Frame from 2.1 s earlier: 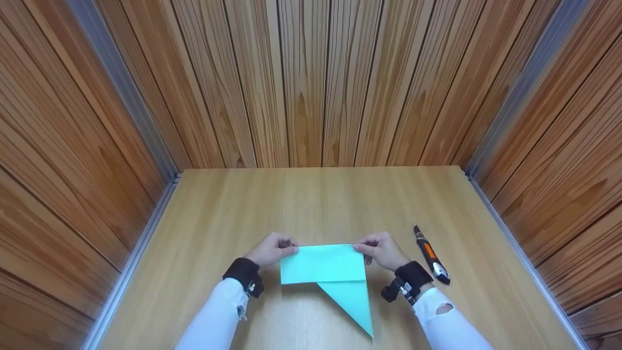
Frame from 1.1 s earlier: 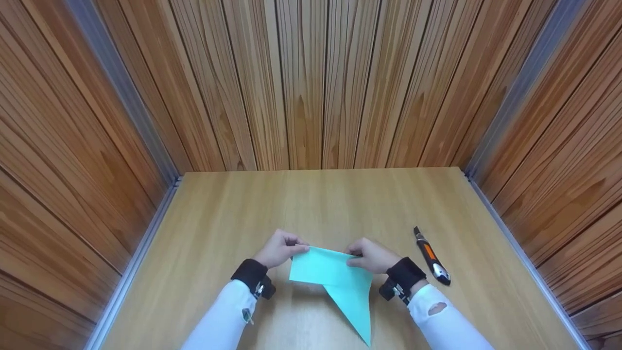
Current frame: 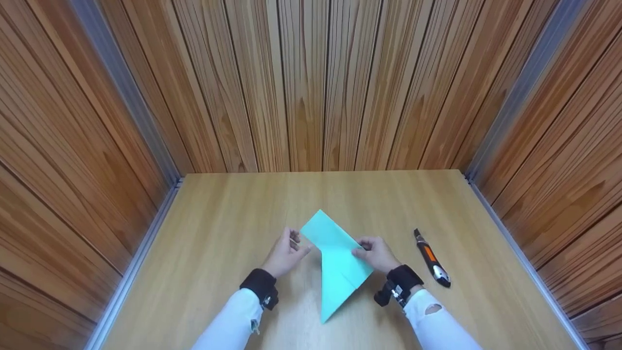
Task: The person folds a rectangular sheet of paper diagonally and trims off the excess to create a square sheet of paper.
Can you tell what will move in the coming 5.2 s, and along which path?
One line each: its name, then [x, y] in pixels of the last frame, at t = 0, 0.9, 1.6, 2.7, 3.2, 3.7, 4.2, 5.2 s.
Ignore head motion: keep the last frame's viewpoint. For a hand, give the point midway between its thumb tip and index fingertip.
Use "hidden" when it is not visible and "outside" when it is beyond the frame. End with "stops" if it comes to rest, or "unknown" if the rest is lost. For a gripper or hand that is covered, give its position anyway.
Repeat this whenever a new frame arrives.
folded mint green paper: [339, 262] [338, 255] [339, 256] [338, 254] [331, 251] [327, 248] [327, 248] [321, 253]
black and orange utility knife: [431, 259] [431, 259] hidden [428, 253] [407, 250] [379, 264] [370, 276] [376, 265]
left hand: [311, 241] [330, 274] [330, 275] [330, 274] [328, 272] [328, 271] [328, 270] [325, 278]
right hand: [357, 249] [361, 247] [400, 239] [429, 256] [406, 251] [380, 270] [370, 284] [376, 272]

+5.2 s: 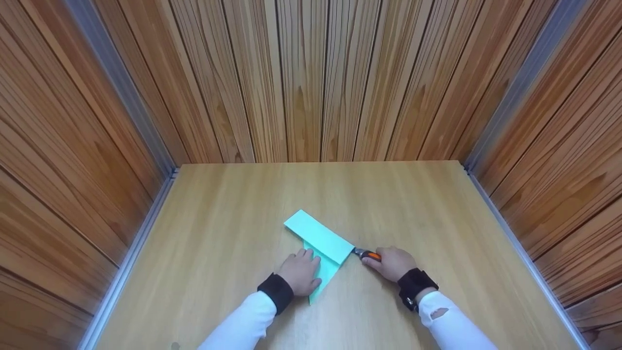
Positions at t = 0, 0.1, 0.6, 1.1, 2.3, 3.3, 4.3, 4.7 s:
black and orange utility knife: [375, 257] [375, 257] [374, 257] [373, 254] [371, 264] [363, 267] stops
left hand: [323, 270] [323, 269] [337, 269] [336, 272] [327, 272] [325, 255] stops
right hand: [375, 264] [375, 264] [375, 263] [374, 261] [372, 273] [364, 274] stops

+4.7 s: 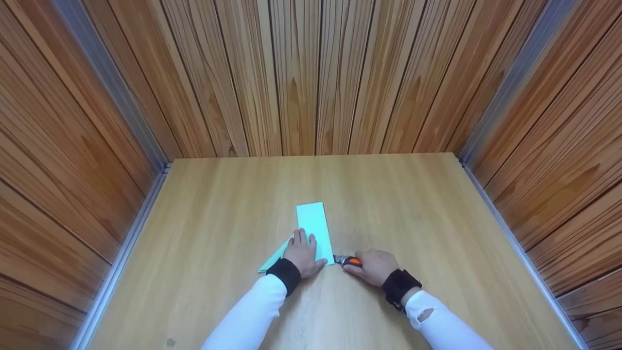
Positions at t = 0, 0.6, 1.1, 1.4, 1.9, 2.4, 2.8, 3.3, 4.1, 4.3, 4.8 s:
folded mint green paper: [313, 238] [312, 240] [312, 240] [312, 240] [311, 240] [312, 240] [312, 240] [312, 240] [312, 240] [313, 242] [316, 251]
black and orange utility knife: [357, 262] [353, 261] [351, 258] [353, 257] [350, 254] [350, 251] [349, 250] [349, 247] [351, 245] [351, 247] [354, 258]
right hand: [357, 269] [354, 267] [351, 265] [352, 263] [350, 260] [350, 258] [349, 256] [350, 254] [351, 251] [350, 254] [352, 265]

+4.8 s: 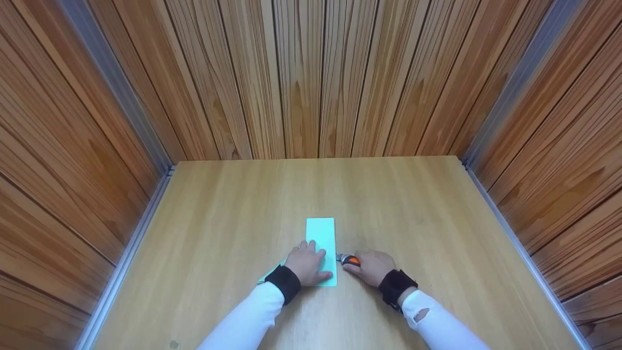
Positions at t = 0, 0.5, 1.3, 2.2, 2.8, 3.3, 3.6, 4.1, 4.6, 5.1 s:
black and orange utility knife: [357, 262] [355, 260] [354, 257] [353, 252] [355, 250] [354, 249] [352, 247] [353, 245] [355, 249] [356, 253]
right hand: [355, 268] [355, 267] [353, 263] [353, 259] [354, 257] [354, 255] [352, 253] [353, 251] [355, 256] [354, 260]

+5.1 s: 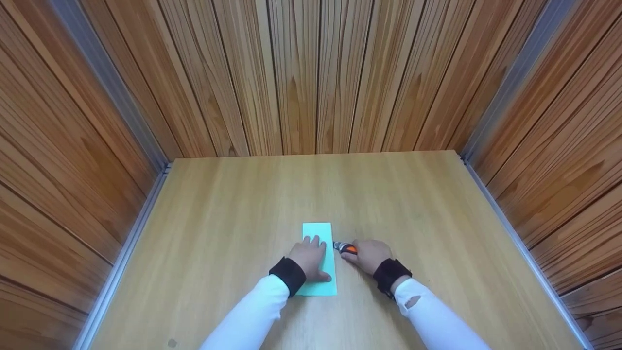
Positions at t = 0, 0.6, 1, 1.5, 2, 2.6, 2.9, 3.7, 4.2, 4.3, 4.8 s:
black and orange utility knife: [354, 250] [351, 248] [351, 247] [350, 245] [349, 244] [349, 243] [349, 241] [349, 239] stops
right hand: [353, 256] [350, 254] [350, 253] [351, 251] [350, 248] [351, 248] [350, 246] stops

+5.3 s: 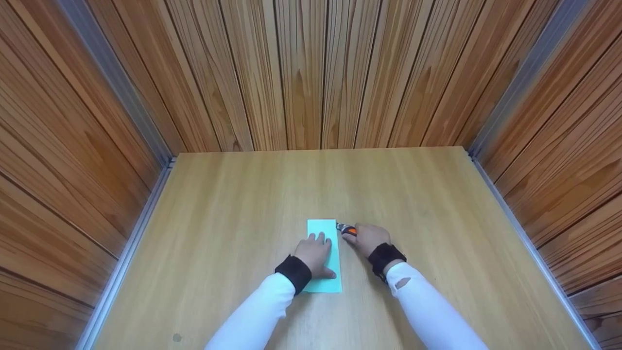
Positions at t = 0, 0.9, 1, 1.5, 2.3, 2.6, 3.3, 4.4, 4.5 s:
folded mint green paper: [323, 258] [321, 258] [322, 257] [322, 257] [322, 258] [323, 259] [319, 259] [336, 237] [339, 238]
black and orange utility knife: [355, 232] [370, 223] [378, 220] [416, 224] [423, 230] [426, 234] stops
left hand: [338, 258] [338, 258] [338, 259] [338, 258] [337, 257] [331, 254] [307, 275] [324, 250] [324, 250]
right hand: [355, 237] [372, 224] [381, 222] [419, 225] [426, 230] [409, 220] [332, 242] [341, 241] [345, 241]

